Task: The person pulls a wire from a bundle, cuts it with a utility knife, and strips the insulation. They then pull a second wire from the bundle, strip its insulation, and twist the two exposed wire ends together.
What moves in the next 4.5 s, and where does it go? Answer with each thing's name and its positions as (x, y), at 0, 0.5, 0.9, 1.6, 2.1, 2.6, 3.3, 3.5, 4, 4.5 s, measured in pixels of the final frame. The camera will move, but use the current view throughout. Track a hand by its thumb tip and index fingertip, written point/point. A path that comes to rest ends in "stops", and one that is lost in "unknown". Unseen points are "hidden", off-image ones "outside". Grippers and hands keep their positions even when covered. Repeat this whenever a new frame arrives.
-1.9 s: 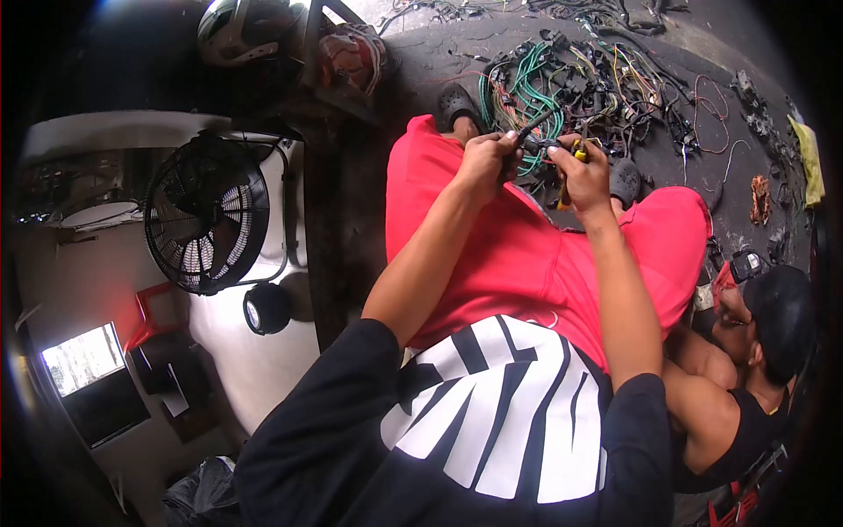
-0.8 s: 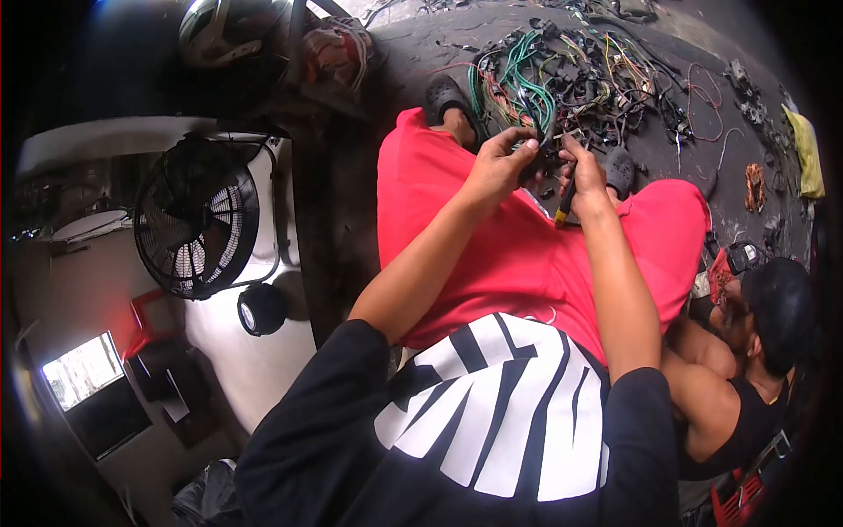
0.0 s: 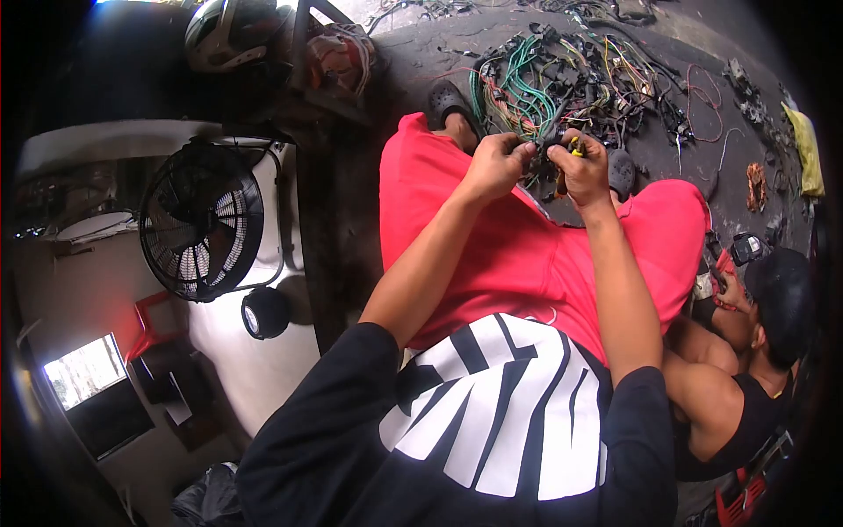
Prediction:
yellow and black utility knife: (572, 158) (571, 155) (548, 153) (558, 150) (570, 181) (571, 163) (590, 179) (612, 161) (580, 171) (556, 175)
wiring harness with coloured wires: (543, 145) (518, 127) (527, 137) (528, 137) (540, 144) (552, 141) (559, 150) (566, 157) (557, 147) (535, 148)
left hand: (532, 146)/(530, 158) (498, 120)/(506, 135) (512, 134)/(525, 145) (511, 131)/(528, 130) (546, 173)/(542, 165) (553, 172)/(550, 171) (536, 181)/(527, 178) (542, 190)/(533, 181) (549, 149)/(559, 152) (523, 134)/(531, 137)
right hand: (551, 147)/(557, 153) (549, 154)/(560, 163) (529, 154)/(532, 153) (550, 154)/(558, 145) (549, 143)/(546, 147) (548, 142)/(550, 146) (597, 119)/(590, 129) (612, 117)/(604, 118) (581, 129)/(575, 128) (566, 131)/(560, 137)

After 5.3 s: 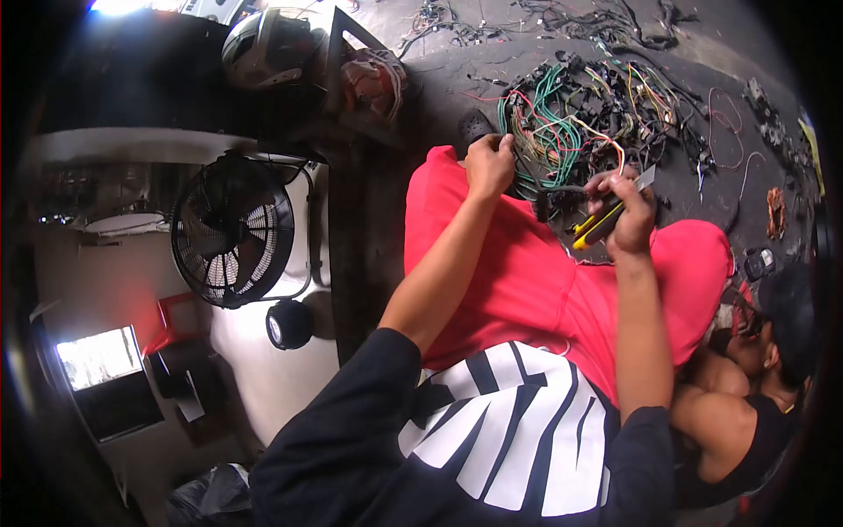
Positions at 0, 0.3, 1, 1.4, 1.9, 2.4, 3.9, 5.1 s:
yellow and black utility knife: (610, 213) (606, 214) (587, 218) (591, 219) (589, 221) (586, 199) (569, 201) (573, 200)
wiring harness with coloured wires: (566, 190) (581, 188) (562, 194) (564, 195) (562, 195) (553, 185) (539, 173) (542, 175)
left hand: (507, 143)/(502, 140) (576, 200)/(576, 181) (557, 194)/(558, 187) (556, 198)/(556, 191) (557, 195)/(557, 196) (547, 175)/(548, 178) (523, 160)/(529, 166) (539, 162)/(549, 167)
right hand: (617, 179)/(608, 186) (613, 169)/(603, 170) (567, 184)/(572, 177) (571, 182)/(574, 179) (567, 183)/(570, 180) (562, 182)/(565, 181) (554, 198)/(559, 216) (551, 186)/(557, 208)

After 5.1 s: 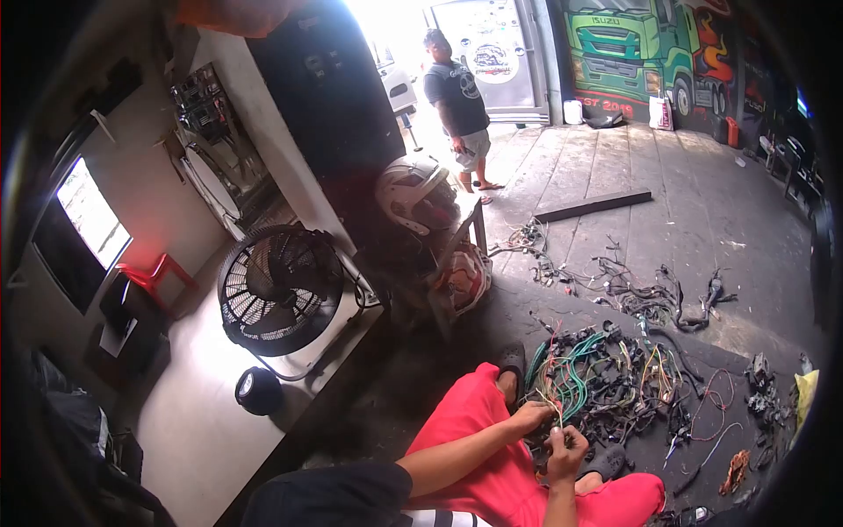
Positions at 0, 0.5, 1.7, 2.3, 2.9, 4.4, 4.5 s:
yellow and black utility knife: (566, 441) (546, 457) (616, 465) (583, 461) (586, 453) (562, 471) (561, 467)
wiring harness with coloured wires: (553, 419) (552, 423) (599, 424) (578, 421) (586, 429) (570, 432) (569, 427)
left hand: (555, 410)/(558, 415) (559, 418)/(557, 421) (580, 397)/(588, 400) (567, 442)/(567, 416) (561, 450)/(557, 450) (369, 270)/(345, 267) (375, 268)/(350, 260)
right hand: (558, 428)/(554, 443) (557, 425)/(554, 425) (647, 441)/(635, 454) (609, 429)/(601, 424) (606, 425)/(609, 411) (576, 436)/(576, 435) (571, 436)/(572, 435)

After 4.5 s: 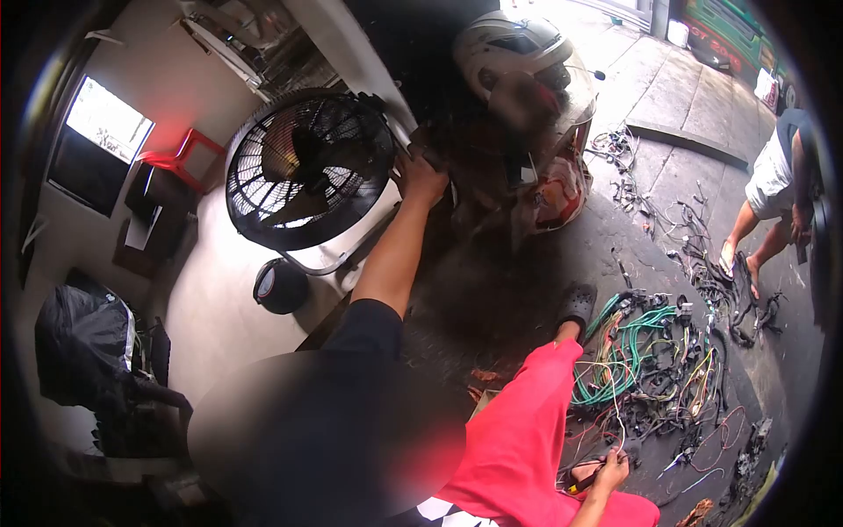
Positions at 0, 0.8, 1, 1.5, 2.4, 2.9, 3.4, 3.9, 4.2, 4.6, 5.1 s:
yellow and black utility knife: (589, 480) (591, 475) (590, 480) hidden hidden hidden hidden hidden hidden hidden (618, 491)
wiring harness with coloured wires: (616, 437) (616, 435) (621, 434) (621, 463) (626, 463) (620, 452) (615, 453) (620, 449) (620, 440) (629, 439) (632, 462)
black cable with thin looped wires: hidden (433, 139) (415, 125) (455, 208) (638, 415) (705, 421) (686, 416) (803, 280) hidden hidden hidden
left hand: (443, 162)/(406, 146) (422, 155)/(418, 158) (406, 147)/(408, 139) (390, 215)/(393, 201) (587, 368)/(588, 358) (629, 388)/(635, 373) (627, 392)/(635, 369) (811, 259)/(802, 242) unknown
right hand: (614, 450)/(615, 447) (614, 442)/(615, 440) (618, 443)/(617, 442) (623, 465)/(621, 464) (621, 469)/(623, 464) (614, 463)/(614, 458) (612, 461)/(612, 457) (615, 457)/(614, 457) (616, 446)/(615, 446) (626, 444)/(623, 444) (645, 476)/(649, 449)

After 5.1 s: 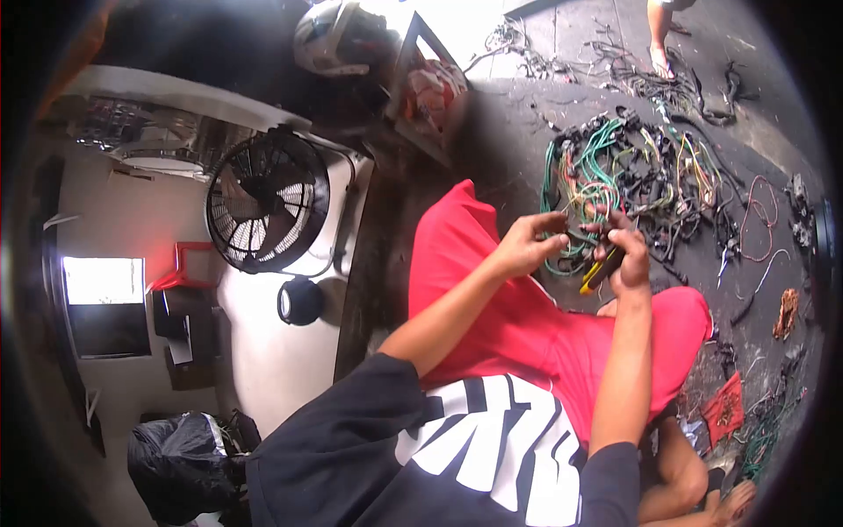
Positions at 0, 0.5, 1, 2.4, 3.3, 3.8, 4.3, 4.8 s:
yellow and black utility knife: (602, 269) (578, 271) (585, 287) (586, 274) (577, 238) (595, 254) (615, 272) (618, 267)
wiring harness with coloured wires: (589, 229) (557, 249) (563, 260) (558, 246) (551, 242) (558, 235) (591, 197) (593, 193)
left hand: (566, 240)/(566, 219) (553, 262)/(561, 242) (562, 267)/(566, 267) (554, 251)/(557, 245) (541, 236)/(552, 251) (540, 236)/(554, 243) (567, 212)/(569, 208) (580, 220)/(581, 212)
right hand: (616, 235)/(601, 209) (598, 230)/(577, 204) (574, 247)/(573, 246) (589, 234)/(585, 233) (567, 236)/(573, 233) (553, 254)/(559, 243) (598, 217)/(599, 209) (598, 216)/(601, 208)

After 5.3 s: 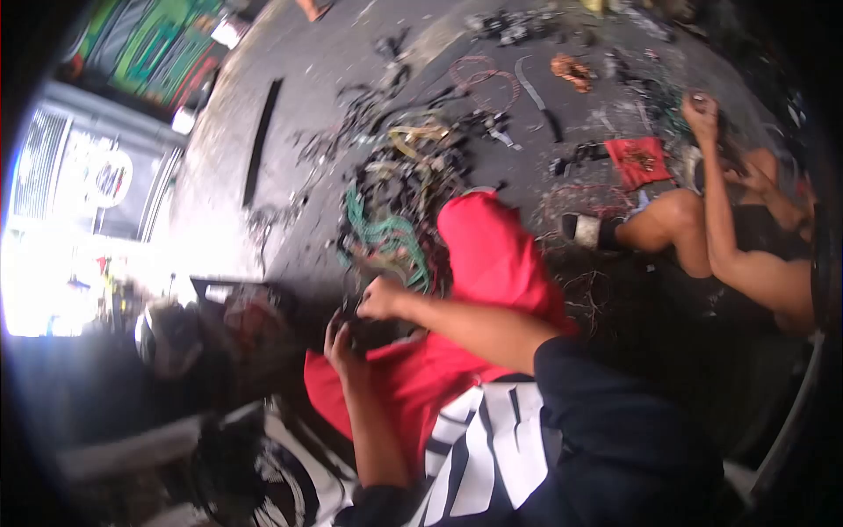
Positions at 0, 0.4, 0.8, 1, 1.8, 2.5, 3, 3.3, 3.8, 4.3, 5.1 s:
yellow and black utility knife: (398, 293) (392, 320) (398, 315) (398, 314) (392, 288) (397, 301) (389, 300) (383, 313) (396, 288) (395, 301) (401, 305)
left hand: (345, 327)/(341, 310) (350, 321)/(349, 310) (359, 315)/(360, 307) (356, 315)/(358, 306) (343, 322)/(335, 318) (349, 330)/(356, 314) (352, 317)/(355, 310) (336, 319)/(344, 314) (327, 327)/(340, 318) (346, 311)/(336, 310) (344, 317)/(354, 309)
right hand: (362, 313)/(369, 304) (367, 308)/(354, 302) (362, 307)/(367, 307) (363, 306)/(369, 308) (362, 257)/(371, 265) (363, 284)/(357, 282) (361, 270)/(359, 277) (353, 292)/(350, 294) (366, 267)/(359, 262) (360, 291)/(358, 293) (365, 298)/(363, 299)

